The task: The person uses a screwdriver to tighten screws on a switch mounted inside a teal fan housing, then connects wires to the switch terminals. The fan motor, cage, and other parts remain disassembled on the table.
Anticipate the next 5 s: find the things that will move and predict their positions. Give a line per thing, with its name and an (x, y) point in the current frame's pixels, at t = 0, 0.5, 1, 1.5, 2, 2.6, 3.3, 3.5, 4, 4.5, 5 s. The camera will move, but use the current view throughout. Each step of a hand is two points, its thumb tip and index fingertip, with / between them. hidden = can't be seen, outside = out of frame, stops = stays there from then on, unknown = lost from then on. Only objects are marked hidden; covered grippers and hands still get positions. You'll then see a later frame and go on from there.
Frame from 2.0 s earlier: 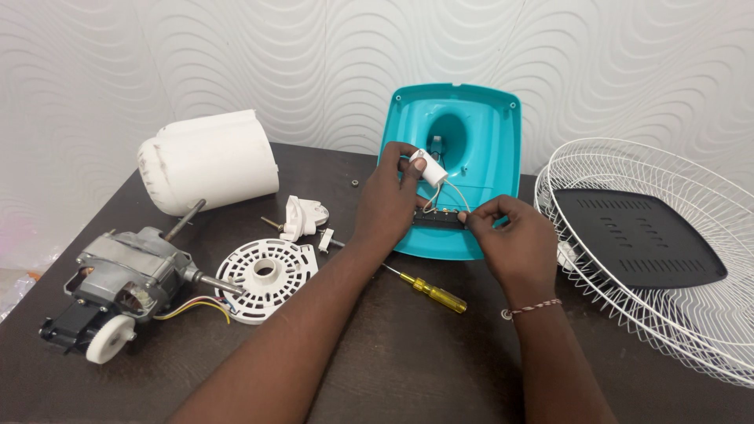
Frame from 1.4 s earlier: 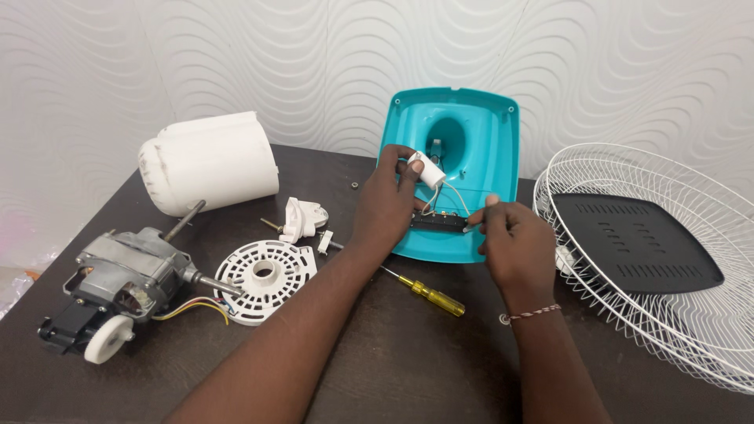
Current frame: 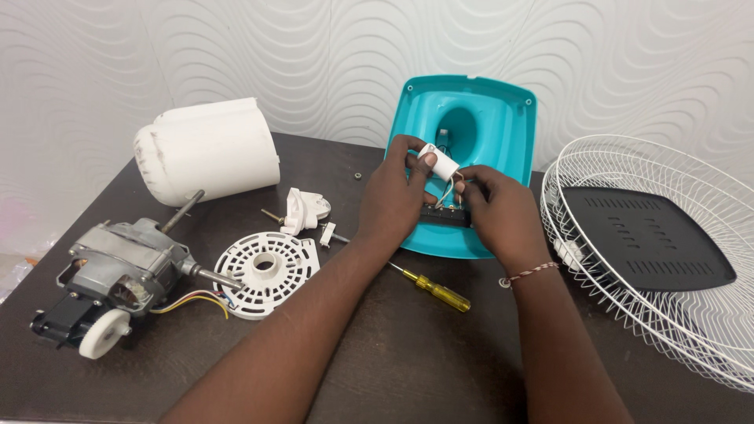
right hand: (461, 184)/(459, 178) (463, 185)/(460, 178) (461, 188)/(460, 184) (455, 190)/(460, 189) (457, 201)/(462, 198) (462, 204)/(456, 194) (467, 205)/(458, 194) (466, 206)/(457, 195) (464, 205)/(457, 194) (464, 201)/(462, 196) (465, 202)/(466, 193)

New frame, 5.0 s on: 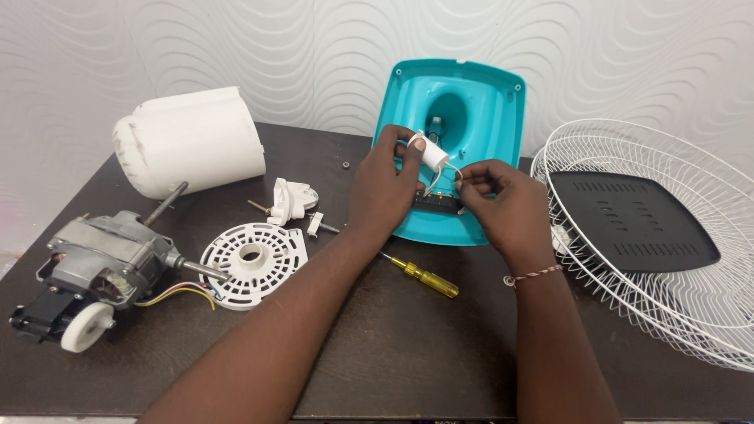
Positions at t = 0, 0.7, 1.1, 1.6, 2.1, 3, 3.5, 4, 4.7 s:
right hand: (460, 188)/(461, 179) (457, 204)/(462, 192) (473, 188)/(468, 183) (474, 202)/(471, 194) (496, 167)/(499, 161) (469, 182)/(485, 176) (485, 169)/(492, 177) (489, 171)/(489, 174) (494, 183)/(489, 168)

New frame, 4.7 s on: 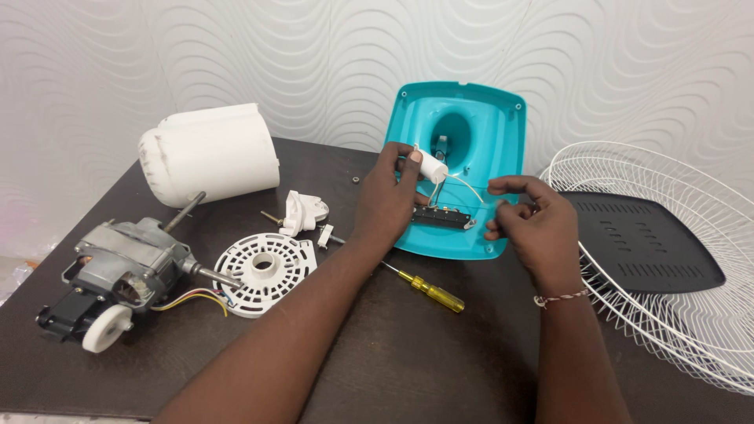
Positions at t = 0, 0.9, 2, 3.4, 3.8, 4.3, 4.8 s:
white cylindrical capacitor with wires: (430, 167) (442, 173) (445, 177) stops
left hand: (417, 153)/(415, 157) (430, 159)/(426, 162) (434, 163)/(430, 165) (441, 168)/(429, 169) stops
right hand: (497, 202)/(492, 186) (470, 209)/(472, 200) (461, 200)/(472, 194) (466, 200)/(467, 195) stops

